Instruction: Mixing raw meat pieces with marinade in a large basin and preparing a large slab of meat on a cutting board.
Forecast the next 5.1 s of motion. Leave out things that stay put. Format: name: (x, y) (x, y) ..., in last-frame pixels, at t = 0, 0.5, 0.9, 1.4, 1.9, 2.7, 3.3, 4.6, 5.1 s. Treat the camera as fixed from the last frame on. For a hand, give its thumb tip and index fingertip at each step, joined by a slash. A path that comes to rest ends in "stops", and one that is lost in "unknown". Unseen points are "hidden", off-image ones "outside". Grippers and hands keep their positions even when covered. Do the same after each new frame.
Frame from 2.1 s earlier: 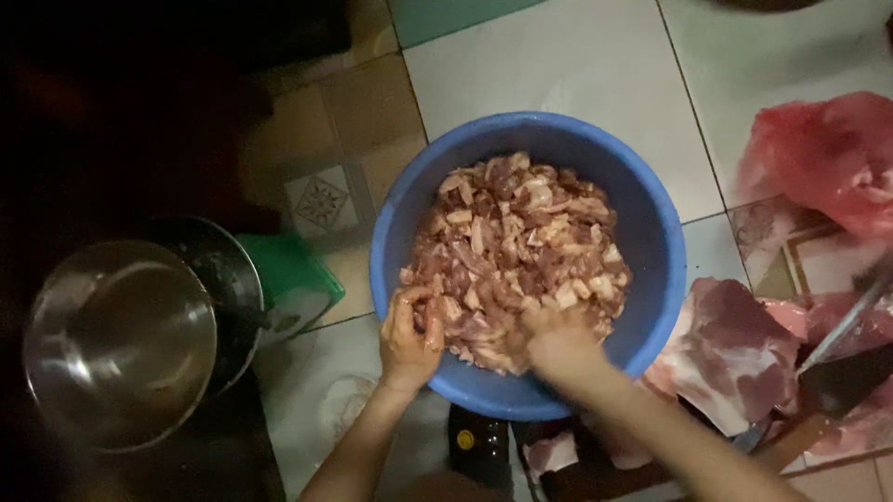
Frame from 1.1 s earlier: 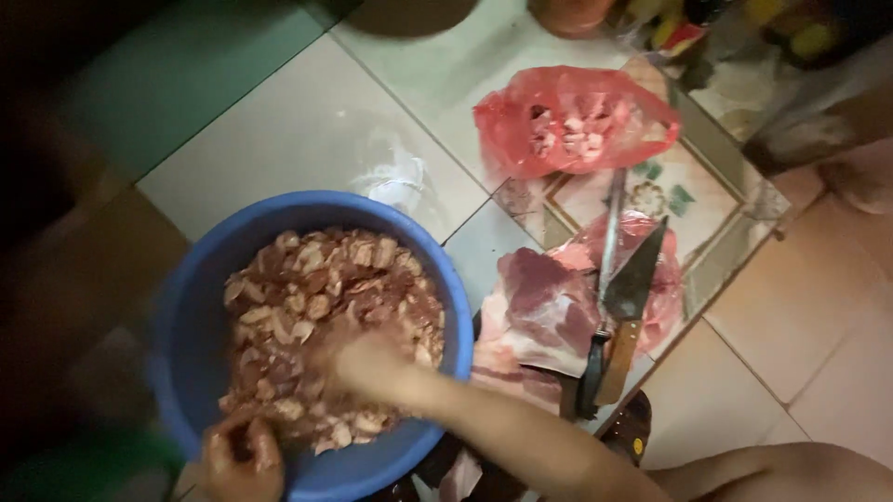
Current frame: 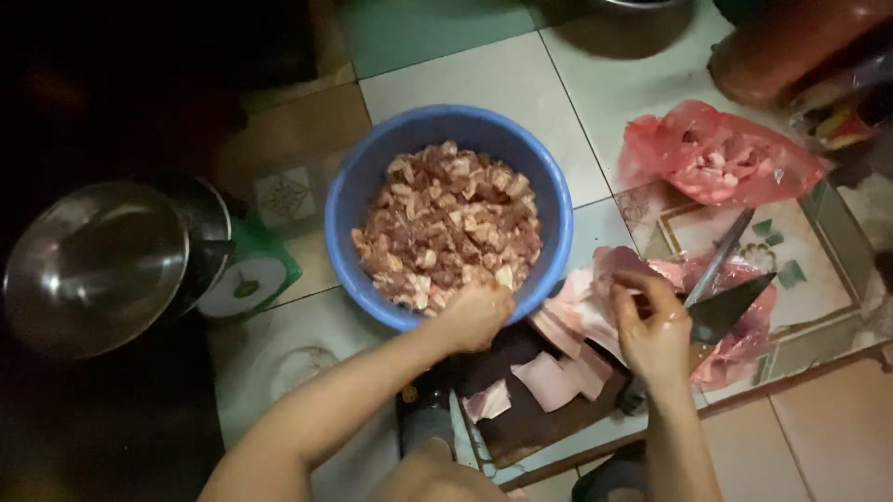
blue basin of chopped meat: (448, 220) (451, 24) (449, 86) stops
red plastic bag of meat scraps: (719, 156) (719, 156) (719, 156) (719, 156) (732, 163) (560, 254) stops
left hand: (490, 323)/(494, 316) (522, 156)/(516, 116) (591, 248)/(603, 204) (637, 265)/(615, 212) (675, 126)/(674, 132) (416, 234)/(397, 206) (443, 303)/(531, 319) (523, 355)/(530, 344) (525, 358)/(530, 349)
right hand: (619, 288)/(621, 273) (741, 345)/(763, 327) (676, 371)/(690, 352) (734, 285)/(756, 283) (853, 174)/(854, 160) (632, 353)/(650, 333) (605, 396)/(590, 379) (696, 362)/(699, 350) (608, 351)/(619, 287)

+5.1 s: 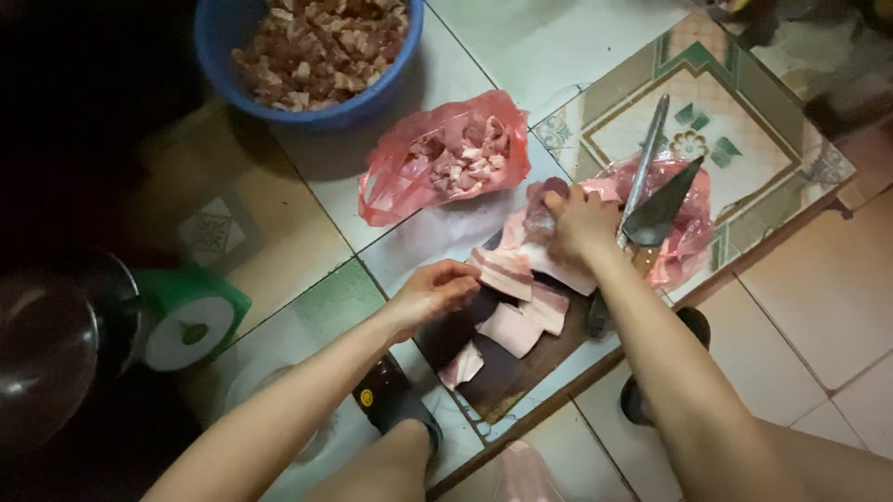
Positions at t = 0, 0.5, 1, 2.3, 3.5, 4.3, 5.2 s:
large slab of pork: (553, 234) (551, 238) (565, 246) (490, 307) (424, 274) (396, 281) (436, 310)
long strip of pork belly: (502, 273) (502, 273) (502, 273) (502, 273) (502, 273) (513, 246) (531, 250)
left hand: (471, 281)/(478, 275) (506, 296)/(510, 296) (533, 288)/(533, 288) (480, 316)/(514, 281) (385, 231)/(435, 221) (371, 248)/(414, 253) (403, 269)/(439, 277)
right hand: (554, 262)/(546, 202) (562, 226)/(569, 190) (575, 236)/(592, 233) (469, 343)/(473, 295) (450, 374)/(445, 336) (516, 276)/(529, 246) (606, 252)/(623, 253)

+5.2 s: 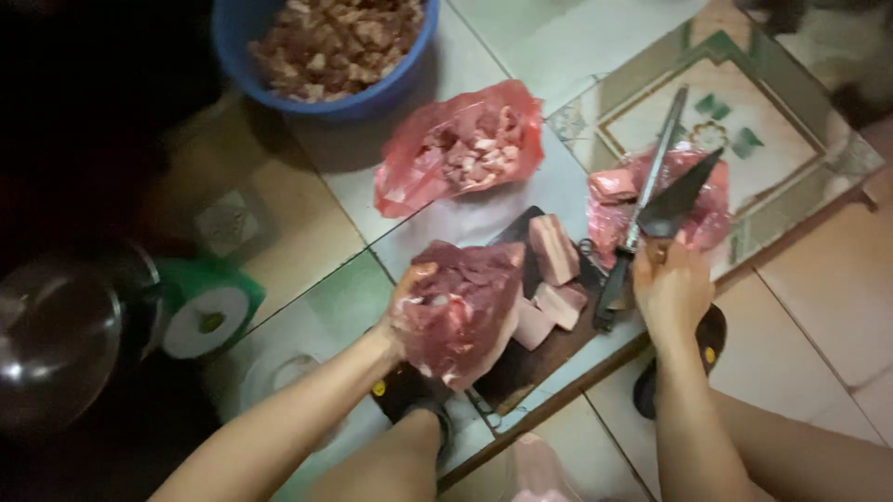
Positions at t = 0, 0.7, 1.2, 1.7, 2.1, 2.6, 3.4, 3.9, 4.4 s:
large slab of pork: (458, 310) (455, 311) (444, 284) (466, 283) (479, 274) (387, 269) (455, 286) (468, 260) (430, 268)
wooden-handled knife: (670, 206) (670, 206) (670, 206) (670, 206) (670, 206) (670, 206) (688, 166) (824, 132) (792, 155)
black-handled sharpening steel: (642, 204) (642, 204) (642, 204) (642, 204) (642, 204) (642, 204) (677, 210) (821, 150) (810, 167)
left hand: (424, 265)/(460, 274) (410, 266)/(448, 271) (394, 255)/(433, 261) (337, 244)/(374, 250) (282, 323)/(320, 319) (396, 258)/(427, 277) (441, 223)/(483, 268) (418, 215)/(447, 255) (377, 289)/(404, 307)
right hand: (634, 252)/(652, 253) (564, 268)/(578, 254) (576, 237)/(590, 210) (571, 170)/(579, 173) (628, 246)/(632, 240) (656, 242)/(683, 244) (642, 217)/(654, 213) (776, 196)/(792, 203) (745, 221)/(762, 196)

